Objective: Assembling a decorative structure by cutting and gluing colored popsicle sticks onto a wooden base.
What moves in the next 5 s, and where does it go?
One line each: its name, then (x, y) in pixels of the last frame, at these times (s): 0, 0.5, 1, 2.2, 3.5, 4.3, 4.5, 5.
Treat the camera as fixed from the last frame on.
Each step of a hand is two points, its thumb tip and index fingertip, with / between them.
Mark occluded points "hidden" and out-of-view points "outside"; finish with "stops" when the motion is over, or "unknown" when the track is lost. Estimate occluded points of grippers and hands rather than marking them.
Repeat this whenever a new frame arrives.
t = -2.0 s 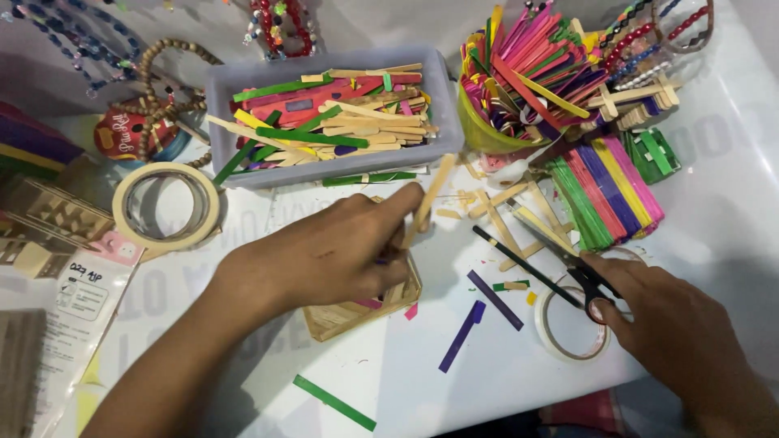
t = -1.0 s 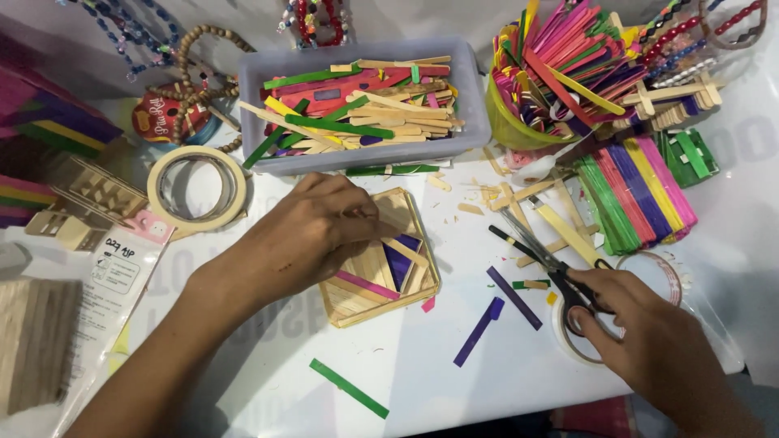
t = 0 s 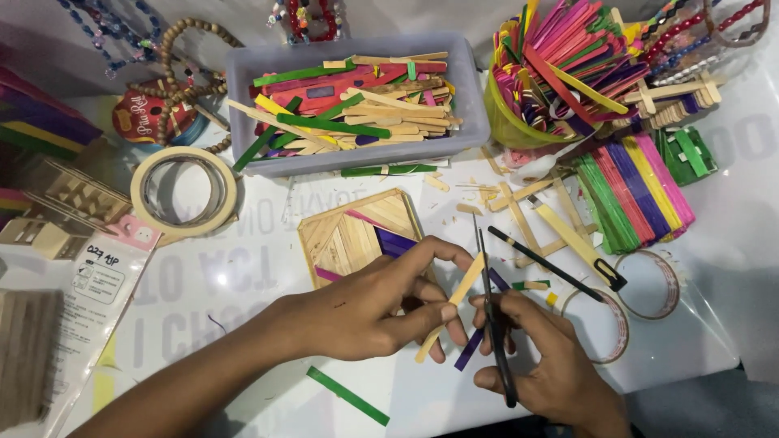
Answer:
black-handled scissors: (492, 310) (484, 298) (451, 234) (466, 238) (501, 230) (485, 235) stops
plain wooden popsicle stick: (452, 305) (447, 292) (412, 229) (424, 242) (402, 194) (424, 275) (431, 258) (417, 264)
patterned popsicle-stick box: (363, 247) (363, 247) (363, 247) (363, 247) (363, 247) (363, 247) (363, 247) (372, 279)
left hand: (454, 311)/(471, 277) (451, 292)/(463, 264) (417, 230)/(418, 201) (427, 243)/(441, 207) (397, 216)/(412, 178) (420, 270)/(437, 278) (393, 234)/(420, 205) (371, 254)/(362, 239)
right hand: (472, 373)/(477, 302) (465, 357)/(471, 299) (442, 288)/(436, 232) (461, 304)/(448, 240) (498, 283)/(508, 222) (437, 300)/(449, 279) (444, 284)/(454, 276) (432, 285)/(440, 277)

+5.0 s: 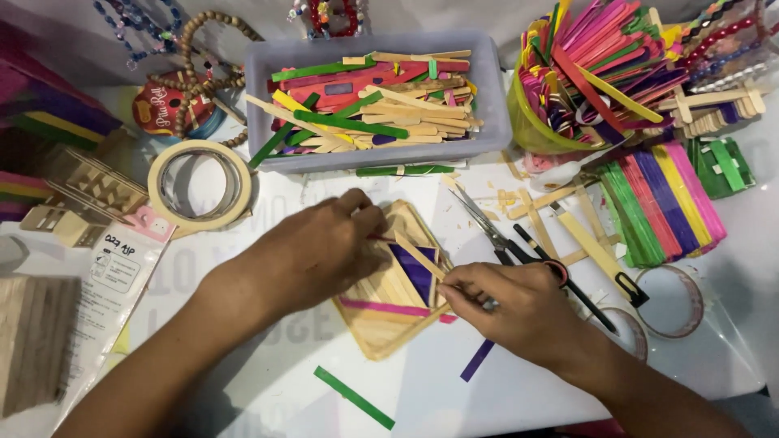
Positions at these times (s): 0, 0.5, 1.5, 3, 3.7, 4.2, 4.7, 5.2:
plain wooden popsicle stick: (430, 266) (423, 275) (425, 293) stops
left hand: (383, 254)/(374, 237) (379, 250)/(378, 248) (381, 248)/(375, 248) (384, 251)/(378, 252) (388, 253)/(376, 256) stops
right hand: (444, 288)/(453, 281) (440, 282)/(448, 296) (447, 310)/(432, 296) (440, 301)/(431, 293) stops

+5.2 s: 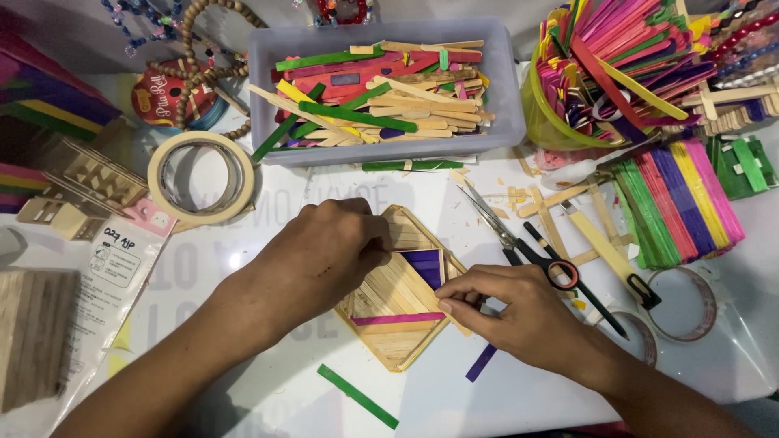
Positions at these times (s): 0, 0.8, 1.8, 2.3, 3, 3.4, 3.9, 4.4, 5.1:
plain wooden popsicle stick: (431, 293) (431, 293) (432, 295) (433, 297) (448, 305) (455, 335) (460, 283) (458, 247) (445, 260)
patterned popsicle-stick box: (396, 288) (395, 289) (392, 292) (397, 273) (420, 268) (439, 294) (429, 242) (426, 238) (414, 243)
black pencil: (576, 280) (576, 280) (576, 280) (576, 280) (576, 280) (576, 280) (576, 280) (576, 280) (603, 275)
left hand: (383, 254)/(381, 257) (388, 249)/(376, 251) (394, 266)/(346, 252) (412, 272)/(387, 238) (406, 280)/(403, 236) (425, 332)/(422, 266) (418, 253)/(397, 204) (409, 217)/(419, 183) (408, 226)/(423, 187)
right hand: (442, 304)/(436, 299) (442, 303)/(435, 299) (446, 308)/(443, 304) (442, 309)/(447, 309) (508, 294)/(519, 279) (556, 298)/(569, 286) (610, 262)/(626, 242) (609, 289)/(596, 249) (621, 307)/(614, 286)

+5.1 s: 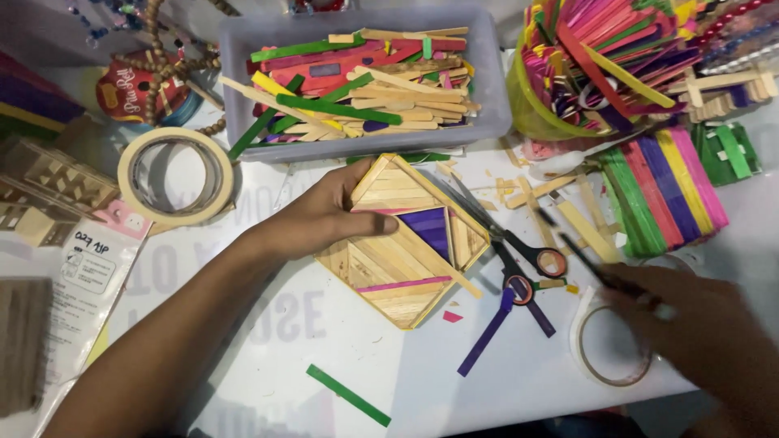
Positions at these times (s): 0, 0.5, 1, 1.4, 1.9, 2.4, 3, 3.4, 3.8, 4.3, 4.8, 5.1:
plain wooden popsicle stick: (436, 258) (430, 263) (416, 288) (410, 291) (408, 295) (407, 296) (408, 295) (408, 290) stops
patterned popsicle-stick box: (403, 241) (393, 244) (380, 262) (376, 263) (375, 266) (373, 266) (374, 265) (375, 259) stops
black pencil: (594, 268) (600, 237) (522, 264) (500, 270) (482, 271) (480, 271) (485, 271) (493, 266) (490, 264) stops
left hand: (396, 225)/(411, 183) (399, 224)/(417, 191) (405, 242)/(418, 227) (398, 246)/(415, 234) (398, 247)/(411, 235) (396, 248)/(410, 236) (396, 248)/(410, 237) (395, 238)/(401, 226) stops
right hand: (611, 298)/(604, 276) (562, 274)/(547, 265) (457, 293)/(457, 285) (441, 300)/(439, 300) (437, 298)/(432, 305) (433, 301)/(428, 308) (434, 301)/(429, 307) (440, 298)/(431, 295) (440, 296)/(433, 295) stops

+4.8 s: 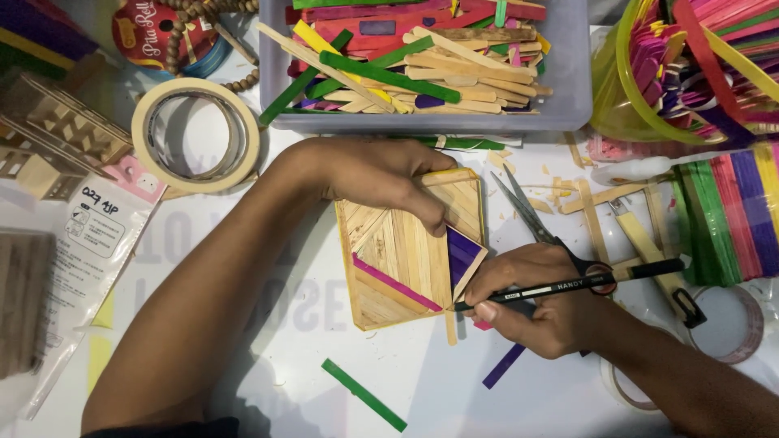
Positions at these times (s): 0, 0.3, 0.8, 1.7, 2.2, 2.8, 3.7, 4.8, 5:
black pencil: (567, 286) (568, 286) (567, 286) (565, 284) (565, 284) (565, 284) (570, 268) (565, 284) (564, 284)

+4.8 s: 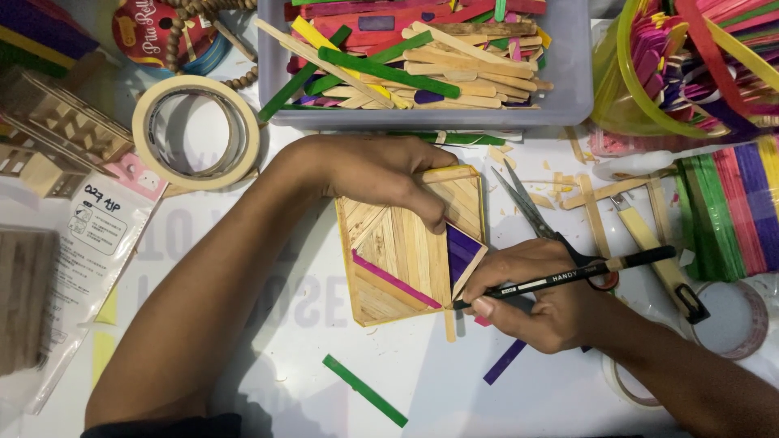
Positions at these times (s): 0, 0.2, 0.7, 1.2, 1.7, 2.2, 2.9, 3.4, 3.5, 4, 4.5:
plain wooden popsicle stick: (444, 283) (445, 284) (445, 284) (444, 284) (459, 264) stops
patterned popsicle-stick box: (410, 246) (410, 246) (410, 246) (410, 246) (419, 230) stops
black pencil: (562, 279) (562, 279) (565, 273) (564, 280) (628, 261) (604, 274) stops
left hand: (439, 230)/(451, 215) (440, 230)/(451, 215) (439, 230)/(451, 217) (440, 229)/(450, 216) (447, 211)/(460, 194) stops
right hand: (477, 294)/(471, 308) (476, 293)/(471, 307) (480, 289)/(473, 305) (476, 292)/(471, 309) (518, 268)/(511, 279) (502, 282)/(496, 290) stops

